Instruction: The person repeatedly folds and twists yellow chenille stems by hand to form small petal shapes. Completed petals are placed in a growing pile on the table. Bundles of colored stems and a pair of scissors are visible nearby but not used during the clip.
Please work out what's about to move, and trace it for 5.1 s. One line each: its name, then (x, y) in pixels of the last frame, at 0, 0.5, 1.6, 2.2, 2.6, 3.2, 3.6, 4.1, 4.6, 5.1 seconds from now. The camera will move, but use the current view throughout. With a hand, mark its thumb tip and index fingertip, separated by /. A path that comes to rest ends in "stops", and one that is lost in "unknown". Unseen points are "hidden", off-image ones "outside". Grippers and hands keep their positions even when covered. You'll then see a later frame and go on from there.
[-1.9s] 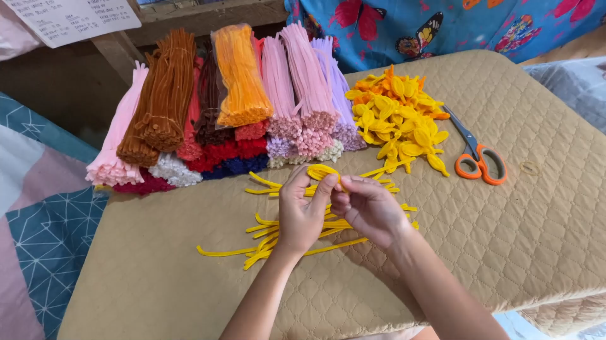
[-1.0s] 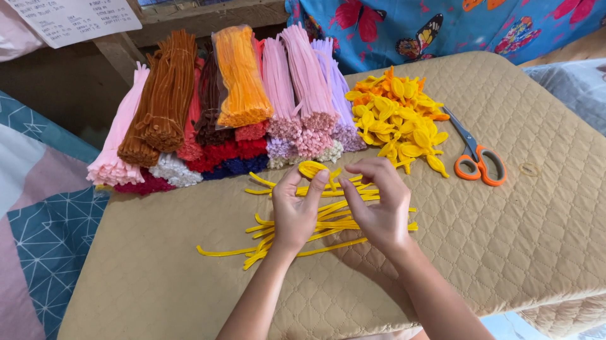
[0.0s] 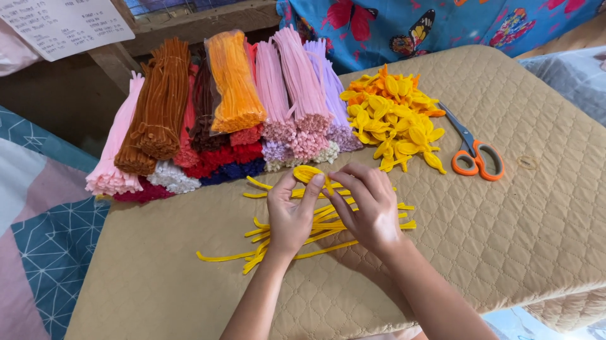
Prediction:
yellow chenille stem petal: (310, 175) (315, 178) (307, 176) (306, 176) (311, 176) (313, 177) (316, 173) (323, 180) stops
left hand: (323, 176)/(327, 181) (325, 177)/(330, 187) (319, 177)/(321, 182) (319, 177)/(321, 181) (323, 177)/(325, 181) (322, 179)/(325, 184) (317, 173)/(318, 170) (322, 175)/(324, 180) (325, 178)/(324, 191) (335, 187)/(328, 184)
right hand: (331, 188)/(331, 175) (340, 175)/(334, 186) (335, 188)/(331, 185) (332, 190)/(332, 183) (337, 187)/(335, 192) (335, 194)/(336, 199) (334, 191)/(335, 195) (330, 196)/(328, 193) (332, 195)/(329, 196) (331, 196)/(328, 201)

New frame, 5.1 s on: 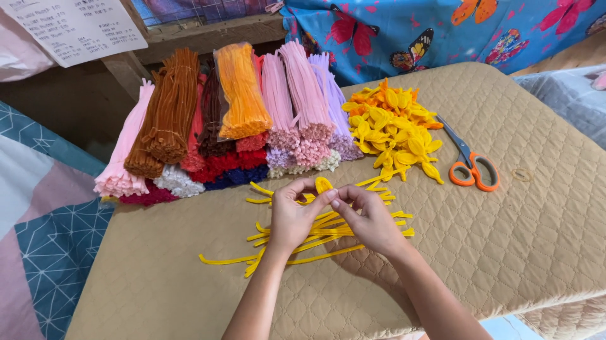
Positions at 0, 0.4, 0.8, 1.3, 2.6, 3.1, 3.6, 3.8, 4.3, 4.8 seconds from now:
yellow chenille stem petal: (323, 186) (322, 193) (354, 151) hidden hidden hidden hidden hidden hidden hidden
yellow chenille stem: hidden hidden (309, 194) (309, 194) (314, 197) (251, 161) (262, 168) (261, 170) (263, 158) (271, 149)
left hand: (336, 192)/(330, 189) (321, 179)/(322, 181) (285, 164)/(304, 160) (370, 222)/(393, 221) unknown
right hand: (332, 202)/(329, 207) (332, 205)/(329, 207) (364, 162)/(360, 162) (361, 148)/(355, 143) (343, 191)/(338, 191) (351, 158)/(343, 154) (328, 175)/(322, 174) (327, 177)/(323, 176) (356, 157)/(357, 151) (392, 123)/(392, 129)

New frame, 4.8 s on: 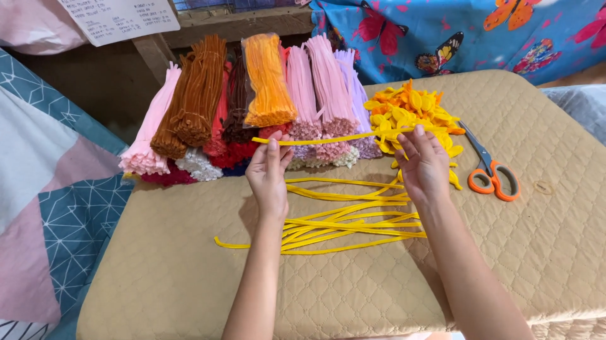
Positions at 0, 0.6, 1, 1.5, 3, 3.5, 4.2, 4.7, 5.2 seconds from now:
yellow chenille stem: (333, 140) (367, 203) (361, 197) (364, 198) (304, 161) (335, 188) (385, 150) (394, 150) (389, 154)
left hand: (274, 142)/(279, 133) (337, 162)/(337, 159) (342, 163)/(343, 161) (340, 164)/(343, 165) (262, 150)/(269, 144) (331, 165)/(334, 168) (339, 163)/(336, 156) (333, 161)/(334, 157) (328, 159)/(331, 157)
right hand: (418, 126)/(417, 133) (350, 164)/(352, 154) (344, 173)/(342, 165) (342, 176)/(339, 167) (333, 178)/(329, 175) (325, 204)/(322, 202) (350, 159)/(350, 158) (350, 159)/(349, 156) (342, 164)/(343, 166)

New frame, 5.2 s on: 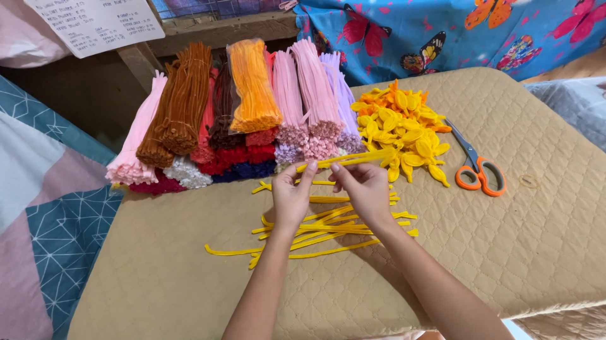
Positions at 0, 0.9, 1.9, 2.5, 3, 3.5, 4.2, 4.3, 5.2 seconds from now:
yellow chenille stem: (343, 161) (350, 167) (341, 159) (341, 178) (335, 177) (340, 169) (325, 158) (312, 154) (339, 178)
left hand: (316, 162)/(318, 160) (327, 171)/(329, 169) (320, 172)/(324, 171) (332, 181)/(331, 179) (328, 178)/(330, 176) (335, 176)/(334, 175) (341, 181)/(339, 172) (337, 178)/(336, 172) (339, 185)/(335, 191)
right hand: (330, 167)/(330, 168) (336, 172)/(335, 172) (336, 174)/(329, 171) (342, 178)/(345, 181) (341, 177)/(337, 173) (338, 170)/(340, 173) (339, 185)/(340, 188) (336, 190)/(341, 191) (352, 173)/(349, 171)

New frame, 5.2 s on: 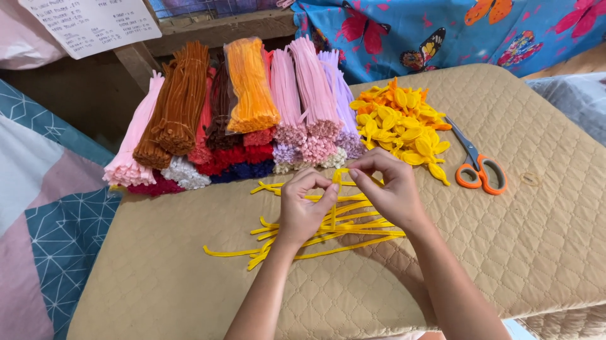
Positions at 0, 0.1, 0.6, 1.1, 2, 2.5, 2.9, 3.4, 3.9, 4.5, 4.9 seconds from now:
yellow chenille stem: (338, 177) (337, 176) (330, 176) (332, 226) (325, 173) (340, 183) (337, 181) (340, 187) (341, 187) (338, 181) (335, 180)
left hand: (337, 184)/(334, 189) (335, 182)/(333, 188) (330, 175)/(330, 182) (328, 204)/(329, 219) (327, 180)/(322, 178) (339, 191)/(339, 189) (335, 191)/(336, 189) (339, 196)/(339, 194) (340, 196)/(340, 194) (336, 191)/(336, 188) (335, 191)/(334, 187)
right hand: (351, 171)/(347, 169) (351, 173)/(347, 170) (333, 183)/(333, 180) (345, 223)/(347, 228) (359, 153)/(361, 150) (349, 163)/(353, 154) (346, 183)/(345, 182) (347, 188)/(345, 190) (348, 189)/(344, 188) (345, 185)/(344, 186) (340, 185)/(338, 180)

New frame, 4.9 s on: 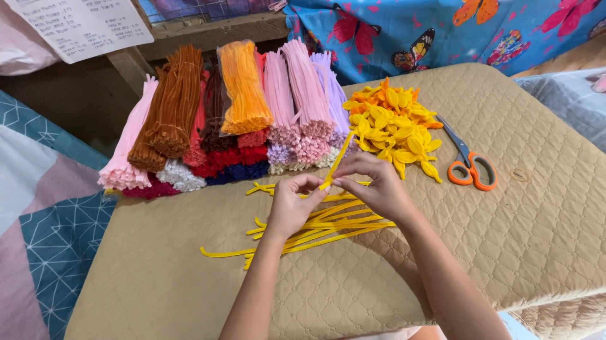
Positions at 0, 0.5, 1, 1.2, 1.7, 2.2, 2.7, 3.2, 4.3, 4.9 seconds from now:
yellow chenille stem: (329, 180) (328, 173) (332, 178) (326, 170) (314, 166) (315, 173) (323, 182) (327, 191) (302, 171) (312, 179)
left hand: (329, 191)/(328, 187) (328, 189)/(330, 187) (330, 190)/(330, 191) (323, 186)/(322, 187) (320, 175)/(324, 180) (330, 181)/(330, 186) (332, 191)/(330, 191) (331, 206)/(332, 205) (300, 170)/(305, 178) (316, 179)/(318, 181)
right hand: (333, 184)/(332, 180) (332, 171)/(328, 174) (349, 157)/(345, 156) (325, 177)/(325, 166) (323, 170)/(317, 168) (323, 174)/(320, 172) (348, 159)/(345, 166) (382, 145)/(381, 144) (317, 197)/(318, 196) (332, 180)/(324, 178)

